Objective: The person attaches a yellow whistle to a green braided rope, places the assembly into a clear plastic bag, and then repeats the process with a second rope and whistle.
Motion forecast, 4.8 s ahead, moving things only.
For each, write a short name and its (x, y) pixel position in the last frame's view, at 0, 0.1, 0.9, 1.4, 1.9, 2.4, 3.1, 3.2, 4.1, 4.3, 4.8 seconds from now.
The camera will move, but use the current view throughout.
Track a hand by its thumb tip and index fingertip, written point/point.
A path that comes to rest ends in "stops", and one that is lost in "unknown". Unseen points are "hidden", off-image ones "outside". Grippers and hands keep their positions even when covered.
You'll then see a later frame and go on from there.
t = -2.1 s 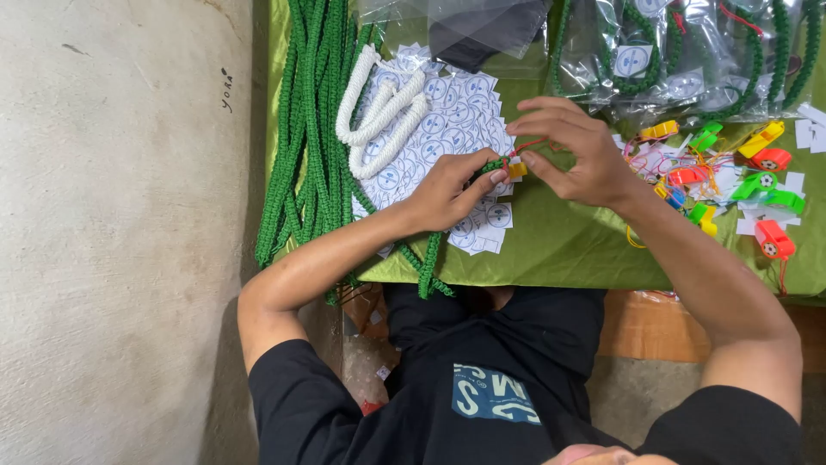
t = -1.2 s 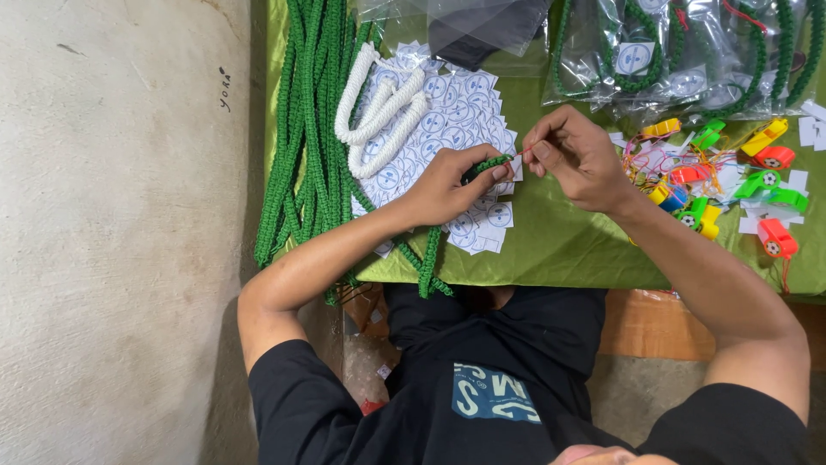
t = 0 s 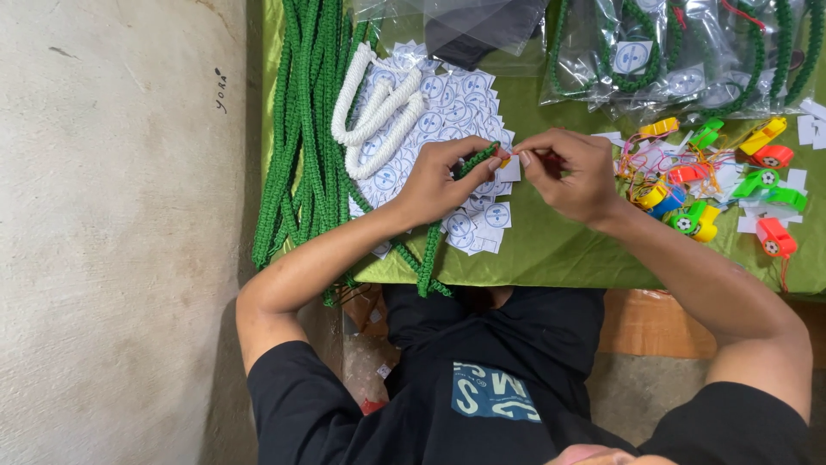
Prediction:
yellow whistle with red string: (503, 160) (493, 158) (502, 174) (509, 185) (525, 175) (511, 179) (492, 186) (489, 183) (487, 185) (487, 187) (489, 205)
left hand: (496, 159)/(503, 157) (497, 162)/(499, 159) (499, 171)/(502, 174) (501, 178)/(503, 184) (503, 176)/(507, 176) (502, 172)/(509, 164) (493, 164)/(501, 156) (491, 160)/(499, 153) (494, 164)/(498, 155) (496, 165)/(499, 157) (503, 187)/(505, 176)
right hand: (524, 149)/(516, 153) (524, 148)/(515, 153) (513, 158)/(504, 155) (513, 164)/(505, 159) (514, 168)/(513, 172) (519, 170)/(518, 170) (511, 171)/(509, 170) (510, 169)/(506, 172) (513, 156)/(511, 157) (512, 159)/(511, 164) (535, 140)/(533, 144)

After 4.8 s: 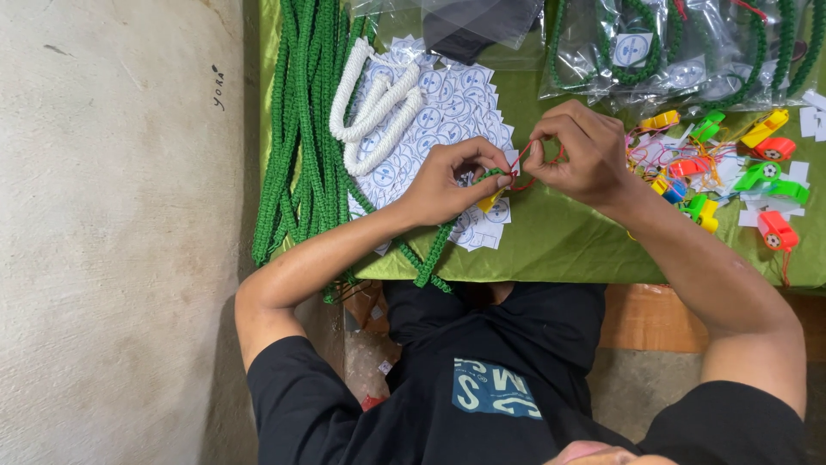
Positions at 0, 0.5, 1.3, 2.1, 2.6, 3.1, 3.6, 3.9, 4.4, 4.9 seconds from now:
green braided rope: (443, 236) (448, 239) (522, 183) (449, 64) (414, 121) (432, 182) (446, 101) (464, 81) (441, 124) (454, 95)
yellow whistle with red string: (490, 199) (495, 202) (620, 98) (616, 121) (529, 236) (507, 253) (535, 227) (549, 182) (542, 185) (557, 148)
left hand: (504, 181)/(506, 170) (507, 182)/(510, 168) (487, 238)/(494, 224) (430, 89)/(426, 49) (397, 101)/(410, 105) (418, 168)/(419, 149) (425, 135)/(396, 63) (434, 120)/(406, 48) (406, 102)/(377, 48) (398, 96)/(402, 50)
right hand: (537, 133)/(535, 136) (552, 118)/(552, 122) (732, 54)/(732, 27) (665, 54)/(650, 38) (501, 229)/(504, 227) (481, 270)/(477, 267) (518, 219)/(498, 215) (544, 165)/(525, 162) (520, 178)/(511, 165) (524, 149)/(522, 135)

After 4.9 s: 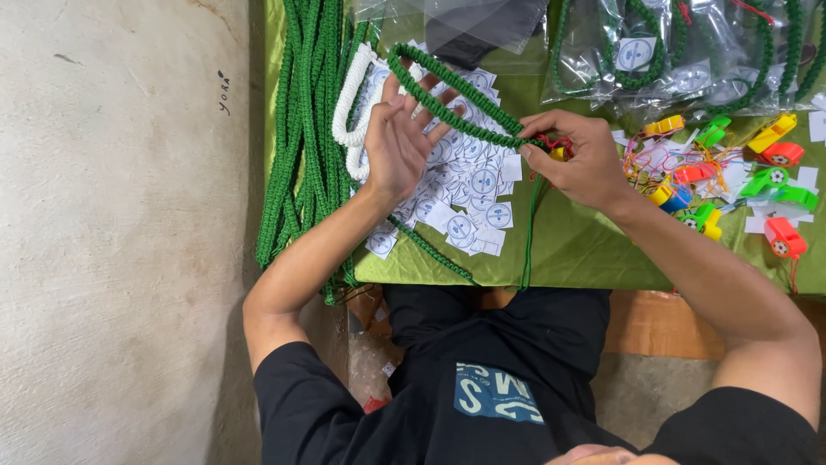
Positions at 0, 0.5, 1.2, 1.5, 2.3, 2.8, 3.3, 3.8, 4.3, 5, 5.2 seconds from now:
green braided rope: (454, 101) (459, 140) (469, 140) (466, 138) (519, 113) (534, 114) (549, 117) stops
yellow whistle with red string: (559, 152) (551, 178) hidden hidden hidden hidden hidden (632, 177) stops
clear plastic bag: hidden hidden hidden hidden hidden (449, 16) (513, 38) (533, 129) (564, 131) (466, 112) (462, 134)
left hand: (402, 102)/(406, 57) (396, 91)/(416, 90) (429, 112)/(433, 100) (432, 118)/(435, 104) (439, 98)/(441, 71) (453, 41)/(447, 35) (474, 98)/(477, 87) (517, 227)/(534, 208) (501, 215)/(526, 207) (417, 74)/(393, 36) (412, 76)/(421, 63)
right hand: (526, 154)/(525, 139) (517, 187)/(505, 150) (521, 175)/(506, 154) (514, 174)/(502, 148) (540, 141)/(543, 130) (510, 148)/(546, 135) (529, 137)/(553, 66) (550, 116)/(557, 79) (568, 108)/(593, 67) (533, 146)/(533, 143) (545, 178)/(536, 175)

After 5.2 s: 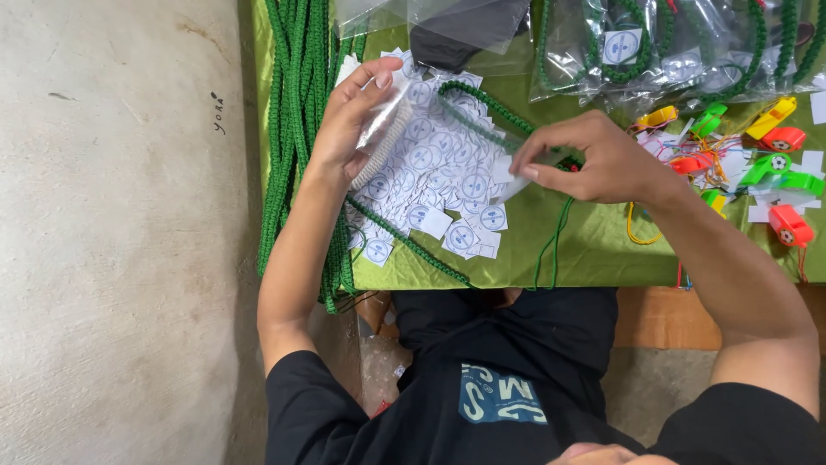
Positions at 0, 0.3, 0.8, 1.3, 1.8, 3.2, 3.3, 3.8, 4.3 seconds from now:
green braided rope: (497, 119) (497, 119) (496, 121) (506, 88) (519, 66) (532, 79) (530, 86) (524, 91) (519, 100)
clear plastic bag: (445, 136) (485, 206) (501, 219) (527, 212) (514, 206) (487, 215) (488, 215) (487, 216) (466, 221)
left hand: (391, 82)/(399, 69) (422, 131)/(427, 92) (432, 138)/(451, 121) (443, 169)/(455, 135) (449, 153)/(451, 124) (476, 159)/(476, 144) stops
right hand: (531, 174)/(523, 172) (537, 238)/(504, 239) (515, 144)/(514, 108) (537, 116)/(531, 79) (552, 102)/(554, 77) (603, 64)/(595, 48) (603, 67)/(593, 52) (597, 68)/(580, 59) (591, 70)/(570, 66)

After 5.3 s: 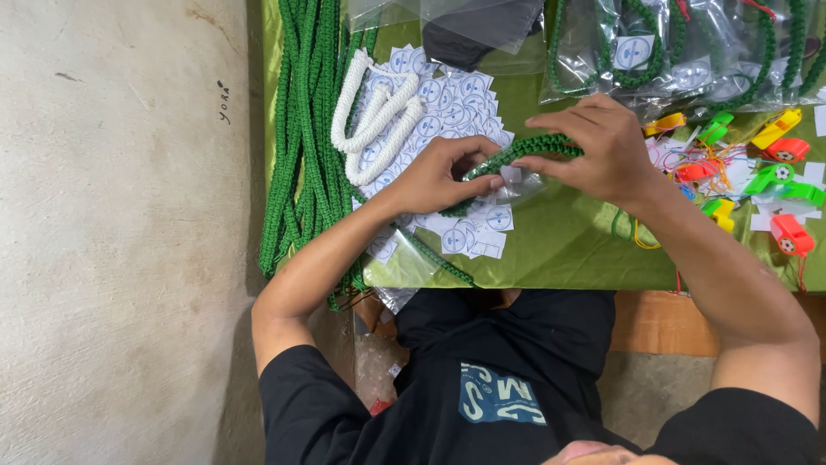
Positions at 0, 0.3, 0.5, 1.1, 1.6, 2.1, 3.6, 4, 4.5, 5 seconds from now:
green braided rope: (516, 151) (505, 135) (505, 142) (495, 155) (486, 168) (484, 173) (480, 183) (477, 194) (473, 198) (479, 213)
yellow whistle with red string: hidden (594, 155) (599, 135) (549, 124) (536, 132) (536, 134) (525, 132) (516, 143) (524, 146) (530, 155)
clear plastic bag: (445, 232) (449, 227) (451, 230) (461, 230) (463, 231) (464, 231) (466, 233) (467, 236) (467, 234) (469, 241)
left hand: (499, 181)/(505, 162) (492, 169)/(497, 160) (494, 176)/(500, 163) (496, 172)/(495, 168) (494, 171)/(499, 169) (486, 186)/(510, 157) (492, 168)/(510, 142) (495, 173)/(511, 145) (491, 171)/(505, 144) (499, 185)/(515, 163)
right hand: (522, 156)/(534, 124) (575, 127)/(557, 96) (599, 103)/(569, 83) (560, 128)/(562, 92) (549, 140)/(554, 102) (552, 142)/(555, 103) (534, 131)/(540, 94) (523, 150)/(521, 115) (528, 138)/(523, 119) (533, 148)/(519, 135)

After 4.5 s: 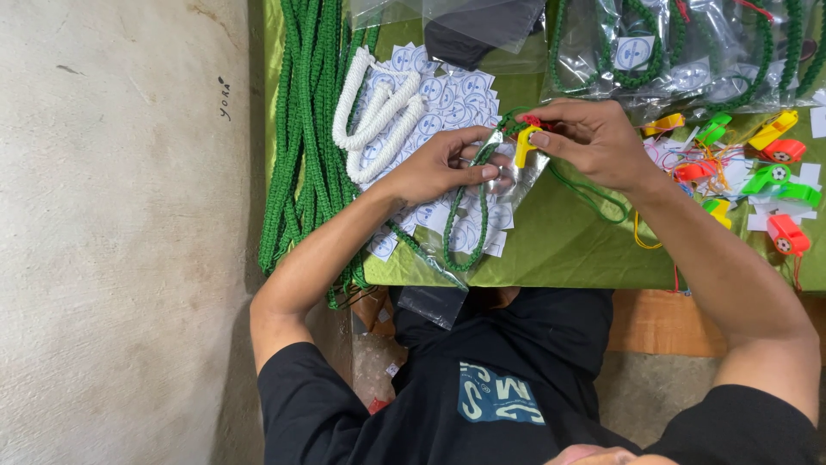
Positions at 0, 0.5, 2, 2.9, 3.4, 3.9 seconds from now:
green braided rope: (474, 196) (480, 211) (477, 218) (512, 168) (524, 107) (523, 86)
yellow whistle with red string: (525, 145) (531, 155) (516, 158) (546, 150) (574, 78) (554, 76)
clear plastic bag: (467, 232) (469, 240) (474, 233) (521, 168) (538, 100) (533, 74)
left hand: (492, 170)/(506, 143) (500, 184)/(516, 162) (499, 170)/(505, 113) (502, 191)/(510, 107) (505, 195)/(520, 137) (505, 178)/(516, 143)
right hand: (530, 137)/(524, 118) (534, 147)/(521, 134) (526, 156)/(529, 148) (592, 119)/(582, 118) (587, 44)/(588, 31) (646, 21)/(657, 5)

